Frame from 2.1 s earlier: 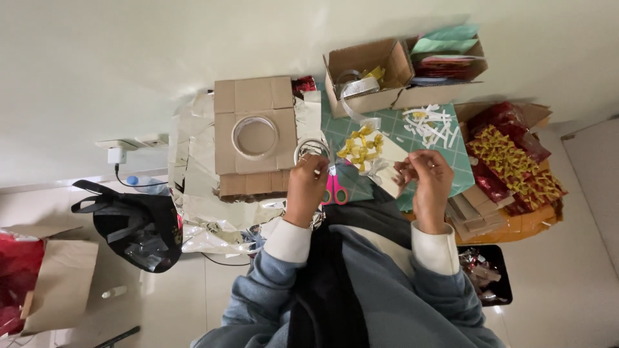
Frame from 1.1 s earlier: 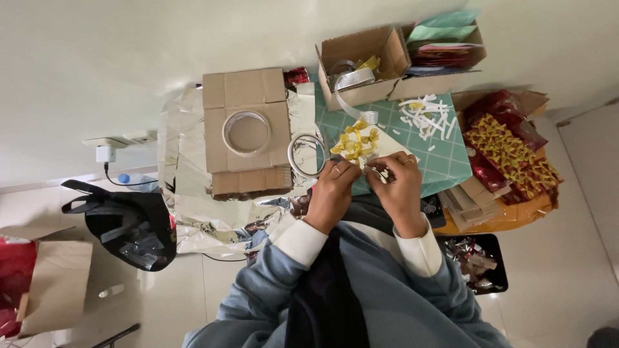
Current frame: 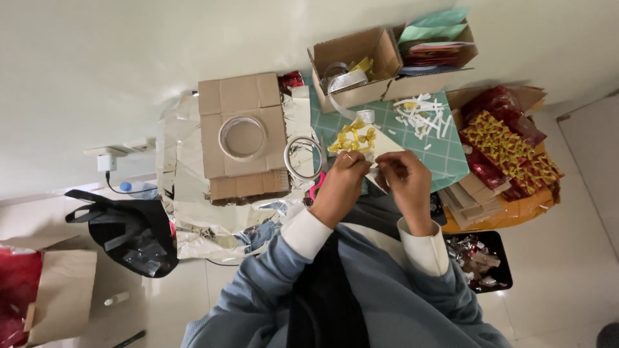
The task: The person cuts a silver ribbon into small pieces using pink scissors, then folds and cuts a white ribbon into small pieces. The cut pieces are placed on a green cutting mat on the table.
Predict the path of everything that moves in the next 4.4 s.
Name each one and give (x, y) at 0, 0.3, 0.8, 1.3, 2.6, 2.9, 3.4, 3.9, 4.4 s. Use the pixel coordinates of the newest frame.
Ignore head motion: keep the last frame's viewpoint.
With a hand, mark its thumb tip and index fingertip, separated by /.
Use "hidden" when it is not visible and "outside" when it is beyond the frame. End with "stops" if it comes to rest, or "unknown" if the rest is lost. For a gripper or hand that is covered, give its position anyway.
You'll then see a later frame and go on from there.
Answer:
pink scissors: (317, 186) (317, 186) (317, 186) (317, 186) (336, 161) (340, 160) (343, 200) (420, 220) (385, 204)
left hand: (365, 167)/(369, 167) (366, 168)/(367, 168) (362, 172)/(366, 170) (361, 177)/(365, 174) (340, 171)/(341, 166) (341, 170)/(341, 165) (340, 168)/(342, 164) (369, 174)/(369, 164) (370, 173)/(372, 164)
right hand: (384, 162)/(379, 159) (375, 166)/(375, 163) (378, 170)/(380, 167) (394, 162)/(389, 156) (321, 192)/(321, 183) (324, 188)/(326, 174) (340, 213)/(350, 198) (416, 241)/(408, 218) (377, 222)/(382, 212)

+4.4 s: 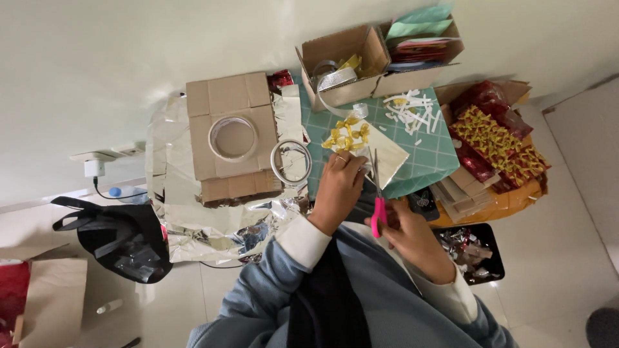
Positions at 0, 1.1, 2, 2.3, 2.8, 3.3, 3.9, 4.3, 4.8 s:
pink scissors: (377, 201) (382, 197) (376, 193) (379, 194) (381, 195) (411, 186) (377, 202) (364, 210) (355, 216)
left hand: (363, 171)/(364, 161) (364, 161)/(367, 158) (362, 160)/(362, 157) (363, 160)/(363, 158) (364, 160)/(363, 159) (363, 160)/(366, 157) (357, 161)/(364, 146) (355, 169)/(353, 153) (332, 162)/(332, 151)
right hand: (371, 219)/(375, 209) (376, 215)/(382, 207) (374, 215)/(380, 202) (377, 215)/(381, 200) (383, 214)/(383, 198) (397, 203)/(397, 196) (391, 234)/(356, 217) (388, 241)/(347, 227) (383, 245)/(345, 237)

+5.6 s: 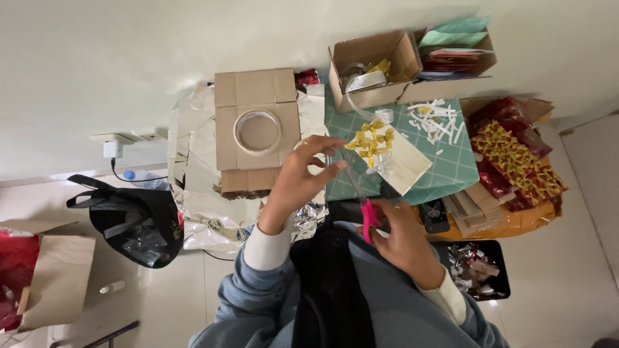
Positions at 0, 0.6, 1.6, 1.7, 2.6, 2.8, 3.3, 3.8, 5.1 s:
pink scissors: (365, 203) (357, 212) (359, 207) (359, 207) (360, 206) (355, 208) (343, 196) (338, 188) (344, 189)
thin white tape roll: (313, 158) (313, 158) (313, 158) (313, 158) (313, 158) (313, 158) (313, 160) (325, 163) (312, 149)
left hand: (338, 168)/(344, 144) (341, 182)/(343, 155) (333, 176)/(337, 160) (334, 175)/(339, 161) (311, 152)/(320, 148) (297, 141)/(299, 160) (307, 165)/(292, 155) (317, 166)/(300, 157) (306, 153)/(303, 151)
right hand: (369, 226)/(367, 203) (361, 236)/(364, 203) (367, 238)/(373, 200) (366, 235)/(373, 199) (360, 231)/(369, 198) (355, 236)/(363, 206) (338, 221)/(346, 215) (335, 199)/(343, 192) (344, 204)/(351, 202)

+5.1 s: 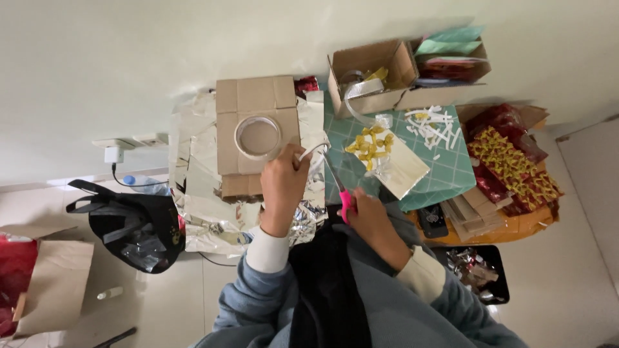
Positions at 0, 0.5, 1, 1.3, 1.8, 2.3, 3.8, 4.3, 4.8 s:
pink scissors: (343, 193) (328, 183) (322, 170) stops
thin white tape roll: (312, 154) (329, 151) (351, 174) (346, 179) (353, 185) (361, 187) (367, 196) (368, 195) (374, 190)
left hand: (306, 158)/(303, 156) (324, 168)/(321, 167) (352, 194)/(350, 190) (356, 195)/(351, 193) (356, 203)/(353, 193) (347, 197)/(349, 190) (353, 212)/(350, 207) (341, 207)/(350, 202) (344, 204)/(358, 193)
right hand: (344, 209)/(351, 207) (332, 195)/(340, 189) (386, 181)/(397, 162) (367, 190)/(364, 176) (384, 181)/(380, 179) (383, 189)/(367, 188) (396, 190)/(392, 194) (396, 190)/(392, 193) (408, 180)/(409, 180)

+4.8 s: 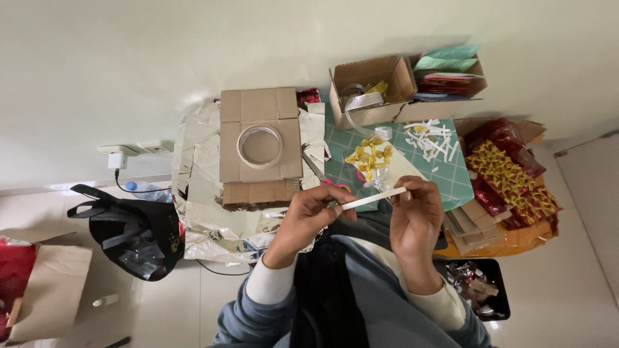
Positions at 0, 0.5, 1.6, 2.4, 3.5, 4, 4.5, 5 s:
thin white tape roll: (373, 198) (372, 195) (374, 197) (355, 198) (368, 203) (344, 208) (358, 181) (337, 177)
left hand: (344, 211)/(357, 201) (347, 214)/(360, 200) (348, 210)/(351, 210) (349, 220)/(362, 208) (349, 216)/(351, 204) (318, 176)/(335, 176) (363, 207)/(369, 195) (354, 200)/(357, 201)
right hand: (406, 190)/(407, 189) (398, 187)/(399, 181) (402, 185)/(401, 182) (372, 203)/(366, 207) (398, 199)/(388, 203) (352, 236)/(348, 229) (343, 214)/(347, 207) (364, 198)/(358, 179)

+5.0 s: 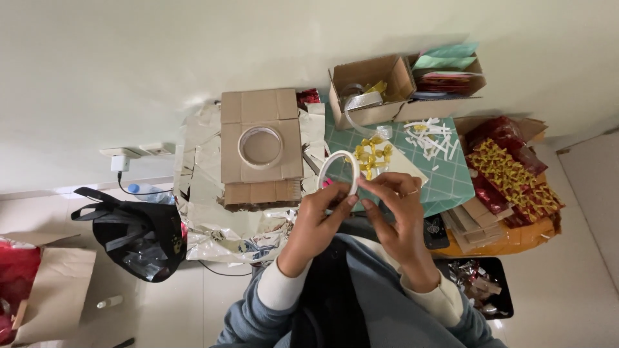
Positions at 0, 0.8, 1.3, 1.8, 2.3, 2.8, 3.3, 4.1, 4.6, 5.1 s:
thin white tape roll: (339, 176) (357, 197) (357, 196) (355, 192) (313, 175) (302, 170) stops
left hand: (355, 198)/(358, 199) (349, 205)/(359, 200) (350, 210)/(360, 204) (357, 209)/(367, 204) (314, 180)/(324, 187) (360, 179)/(366, 173) (400, 230)/(406, 213) (397, 227)/(401, 219) (398, 226)/(400, 219) (400, 229)/(398, 222)
right hand: (365, 196)/(359, 178) (368, 202)/(370, 184) (364, 203)/(383, 195) (377, 206)/(383, 226) (414, 172)/(439, 172) (400, 165)/(416, 156) (401, 160)/(416, 149) (401, 161)/(418, 150) (402, 160)/(417, 152) (398, 162)/(414, 153)

